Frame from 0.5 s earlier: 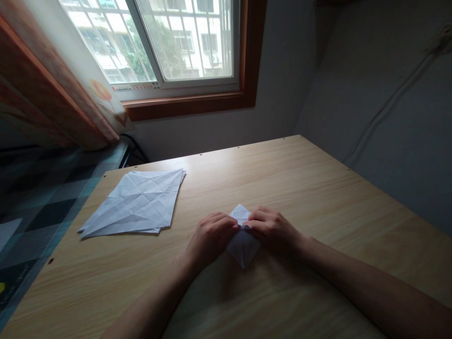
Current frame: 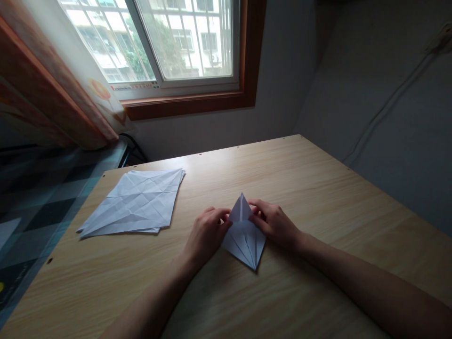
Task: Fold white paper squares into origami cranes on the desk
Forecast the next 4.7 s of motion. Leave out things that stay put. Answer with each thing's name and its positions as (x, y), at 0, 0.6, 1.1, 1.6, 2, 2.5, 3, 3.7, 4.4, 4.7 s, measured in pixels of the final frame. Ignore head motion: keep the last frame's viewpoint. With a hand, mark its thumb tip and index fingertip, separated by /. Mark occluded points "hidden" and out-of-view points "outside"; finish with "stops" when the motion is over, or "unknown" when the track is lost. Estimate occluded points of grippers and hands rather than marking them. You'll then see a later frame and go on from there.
folded white origami paper: (244, 234) (248, 242) (249, 268) (258, 284) (247, 279) (246, 231) (244, 228) (247, 223) (241, 227) (237, 230)
left hand: (228, 221)/(233, 217) (232, 221)/(231, 229) (234, 220)/(231, 229) (237, 225)/(233, 236) (224, 212)/(223, 223) (225, 225)/(239, 221) (242, 239)/(237, 227) (243, 237)/(237, 218) (221, 219)/(233, 218) (211, 218)/(227, 207)
right hand: (252, 216)/(243, 206) (250, 210)/(245, 206) (241, 216)/(241, 224) (242, 226)/(245, 232) (237, 242)/(241, 240) (253, 213)/(244, 216) (250, 258)/(246, 221) (253, 232)/(251, 202) (257, 227)/(246, 228) (256, 234)/(242, 234)

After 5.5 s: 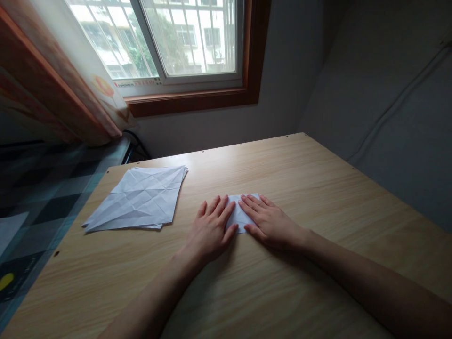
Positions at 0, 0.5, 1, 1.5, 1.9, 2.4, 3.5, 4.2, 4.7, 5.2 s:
left hand: (235, 224)/(235, 203) (242, 235)/(231, 200) (241, 231)/(230, 200) (237, 226)/(230, 200) (237, 225)/(230, 199) (237, 237)/(230, 195) (239, 236)/(230, 194) (239, 230)/(229, 194) (234, 233)/(232, 197) (235, 232)/(235, 200)
right hand: (246, 226)/(238, 203) (256, 235)/(250, 202) (260, 221)/(253, 212) (259, 208)/(267, 204) (242, 237)/(238, 224) (240, 249)/(232, 221) (242, 255)/(232, 227) (243, 250)/(233, 229) (245, 244)/(237, 231) (247, 242)/(236, 231)

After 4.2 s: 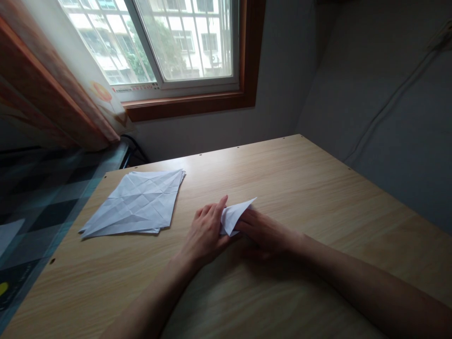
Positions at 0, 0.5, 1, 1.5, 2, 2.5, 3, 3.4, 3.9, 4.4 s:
folded white origami paper: (234, 218) (240, 221) (236, 219) (233, 216) (239, 214) (240, 215) (241, 215) (241, 214) (239, 209) (237, 205)
left hand: (238, 233)/(227, 197) (232, 236)/(230, 200) (234, 235)/(233, 203) (238, 235)/(243, 216) (235, 229)/(233, 229) (232, 226)/(232, 224) (237, 229)/(236, 230) (236, 229)/(236, 231) (233, 224)/(231, 195) (228, 216)/(225, 195)
right hand: (242, 254)/(231, 232) (243, 247)/(236, 234) (245, 245)/(235, 234) (249, 240)/(240, 235) (254, 240)/(250, 240) (258, 240)/(244, 229) (255, 240)/(253, 241) (258, 237)/(258, 242) (257, 241)/(247, 242) (255, 244)/(252, 246)

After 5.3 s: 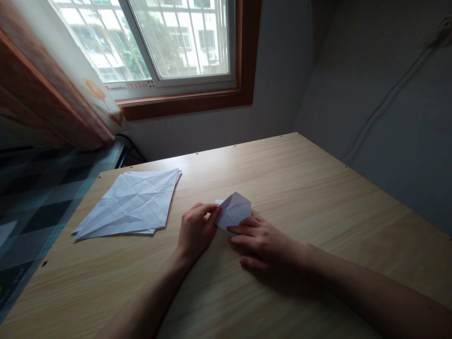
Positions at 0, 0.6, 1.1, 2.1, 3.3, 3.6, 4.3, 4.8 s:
folded white origami paper: (234, 212) (240, 232) (241, 210) (245, 207) (245, 212) stops
left hand: (218, 210)/(221, 210) (220, 215)/(226, 219) (239, 236)/(239, 227) (233, 225)/(230, 231) (239, 242)/(248, 235) (235, 237)/(236, 242) (244, 248)/(239, 215) (245, 249)/(241, 231)
right hand: (240, 263)/(231, 247) (264, 214)/(245, 217) (253, 214)/(248, 216) (256, 220)/(257, 219) (255, 205)/(252, 206) (254, 225)/(242, 219) (246, 233)/(248, 203) (255, 214)/(245, 206)

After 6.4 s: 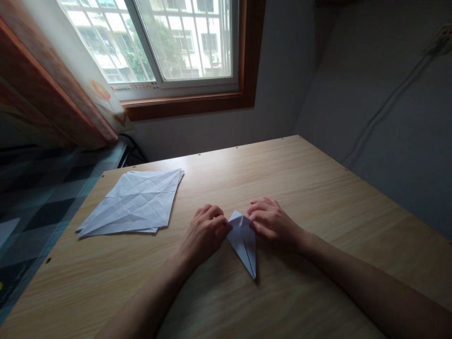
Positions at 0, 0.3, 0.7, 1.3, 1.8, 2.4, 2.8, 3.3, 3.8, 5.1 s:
folded white origami paper: (243, 238) (242, 237) (242, 231) (242, 223) (244, 223) (244, 223) (242, 227) (241, 227) (242, 224) (243, 222)
left hand: (230, 225)/(226, 230) (230, 224)/(225, 229) (229, 221)/(226, 215) (222, 222)/(230, 224) (236, 233)/(241, 226) (232, 228)/(233, 229) (229, 222)/(229, 212) (222, 228)/(231, 230) (239, 234)/(233, 225) (234, 233)/(242, 228)
right hand: (253, 224)/(250, 226) (250, 223)/(251, 223) (250, 218)/(247, 204) (261, 221)/(252, 225) (251, 220)/(246, 208) (255, 215)/(254, 214) (254, 221)/(253, 218) (257, 223)/(248, 229) (261, 234)/(251, 232) (255, 224)/(253, 227)

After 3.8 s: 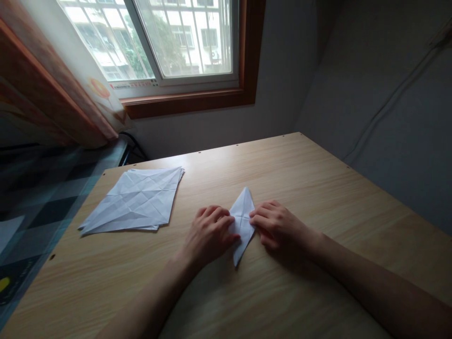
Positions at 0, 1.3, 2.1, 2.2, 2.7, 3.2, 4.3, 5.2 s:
folded white origami paper: (242, 221) (243, 220) (249, 221) (250, 221) (250, 223) (248, 222) (253, 229) (241, 220)
left hand: (239, 232)/(233, 223) (234, 231)/(242, 226) (244, 244)/(251, 226) (245, 247)/(251, 226) (242, 242)/(247, 228) (242, 242)/(249, 229) (242, 241)/(247, 233) (238, 230)/(240, 217)
right hand: (261, 231)/(251, 229) (255, 221)/(253, 224) (253, 215)/(246, 208) (253, 216)/(246, 207) (254, 217)/(247, 219) (256, 224)/(245, 219) (260, 230)/(257, 227) (251, 225)/(256, 234)

